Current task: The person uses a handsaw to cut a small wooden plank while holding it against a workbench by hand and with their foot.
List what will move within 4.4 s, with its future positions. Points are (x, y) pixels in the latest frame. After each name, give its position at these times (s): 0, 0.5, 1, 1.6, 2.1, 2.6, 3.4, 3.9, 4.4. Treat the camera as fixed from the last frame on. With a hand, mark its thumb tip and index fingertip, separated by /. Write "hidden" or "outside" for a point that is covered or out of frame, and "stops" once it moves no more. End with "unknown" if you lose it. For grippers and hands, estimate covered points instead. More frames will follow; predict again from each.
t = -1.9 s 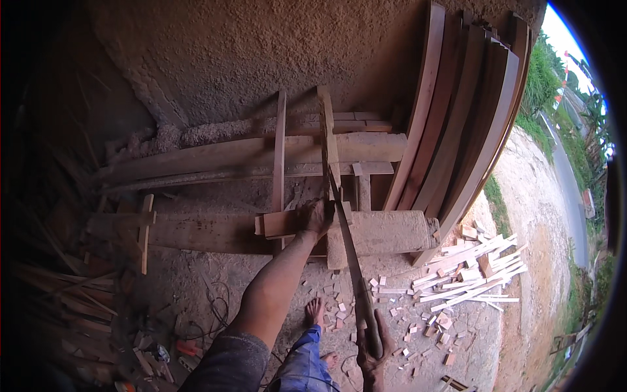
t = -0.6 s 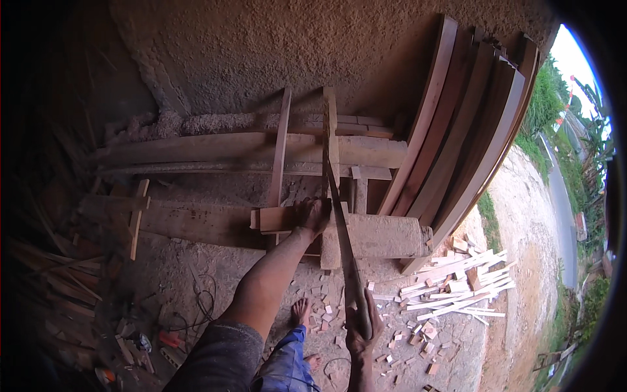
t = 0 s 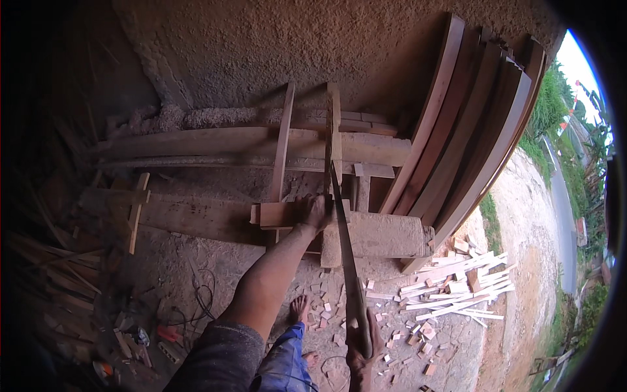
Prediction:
handsaw: (350, 263) (347, 265) (346, 268) (345, 235) (336, 236) (346, 287) (347, 230) (350, 227) (339, 227)
left hand: (332, 206)/(328, 205) (327, 202)/(325, 202) (328, 202)/(326, 202) (331, 209)/(329, 205) (326, 203)/(322, 200) (321, 197)/(324, 199) (334, 201)/(331, 199) (338, 202)/(335, 198) (320, 193)/(314, 192)
right hand: (349, 324)/(369, 308) (348, 334)/(367, 317) (348, 338)/(366, 323) (340, 286)/(360, 269) (329, 287)/(349, 271) (344, 364)/(357, 352) (346, 280)/(363, 263) (349, 286)/(365, 269) (340, 284)/(357, 267)

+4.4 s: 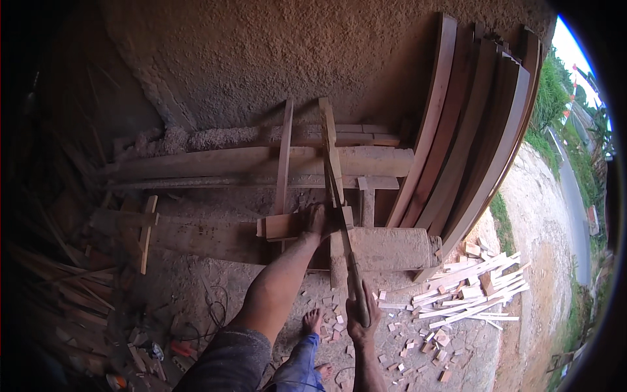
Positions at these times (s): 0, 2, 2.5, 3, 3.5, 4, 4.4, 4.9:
handsaw: (348, 246) (368, 274) (358, 278) (360, 294) (356, 292) (394, 242) (399, 271) (393, 268)
short wooden plank with notched end: (303, 223) (306, 226) (308, 232) (311, 230) (307, 231) (312, 216) (309, 220) (314, 217)
left hand: (332, 211)/(326, 210) (317, 235)/(327, 211) (325, 234)/(326, 221) (327, 237)/(327, 222) (325, 235)/(324, 221) (331, 222)/(334, 208) (348, 207)/(339, 206) (337, 215)/(341, 201)
right hand: (349, 301)/(366, 284) (366, 344)/(385, 326) (356, 354)/(378, 333) (359, 374)/(378, 354) (354, 375)/(371, 355) (383, 338)/(409, 320) (383, 347)/(404, 334) (382, 330)/(405, 315)

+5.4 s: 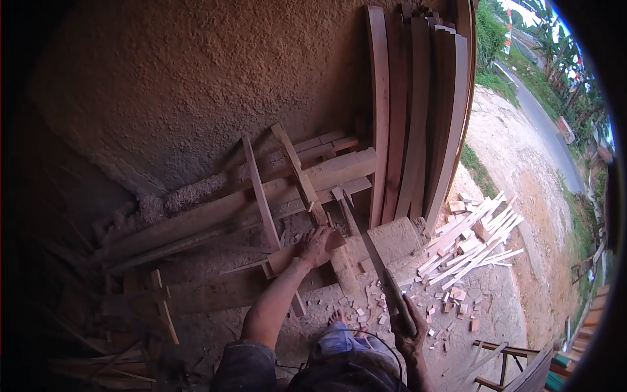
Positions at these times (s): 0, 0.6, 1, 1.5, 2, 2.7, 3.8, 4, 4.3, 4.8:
handsaw: (377, 263) (368, 270) (367, 273) (370, 274) (359, 261) (345, 230) (342, 229) (355, 245) (349, 236) (357, 248)
left hand: (334, 251)/(333, 229) (338, 234)/(335, 234) (334, 236)/(334, 233) (341, 243)/(340, 235) (337, 240)/(335, 236) (339, 245)/(336, 236) (337, 246)/(334, 244) stops
right hand: (394, 315)/(406, 296) (388, 318)/(399, 298) (385, 321)/(394, 300) (392, 327)/(402, 306) (375, 309)/(385, 284) (359, 262)/(362, 247) (358, 253)/(363, 235) (380, 289)/(382, 264) (369, 273)/(375, 251) (378, 294)/(387, 271)

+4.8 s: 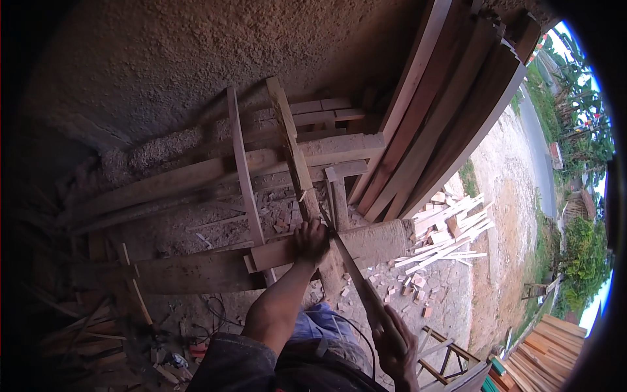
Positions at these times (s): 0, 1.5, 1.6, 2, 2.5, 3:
handsaw: (358, 276) (367, 301) (356, 281) (364, 301) (367, 310) (382, 290)
left hand: (326, 236)/(322, 231) (329, 235)/(322, 227) (329, 238)/(322, 229) (327, 238)/(318, 229) (323, 231)/(314, 229) (319, 217)/(313, 215)
right hand: (373, 332)/(385, 309) (375, 361)/(391, 336) (368, 337)/(381, 312) (376, 369)/(392, 344) (367, 362)/(384, 337) (379, 352)/(396, 334)

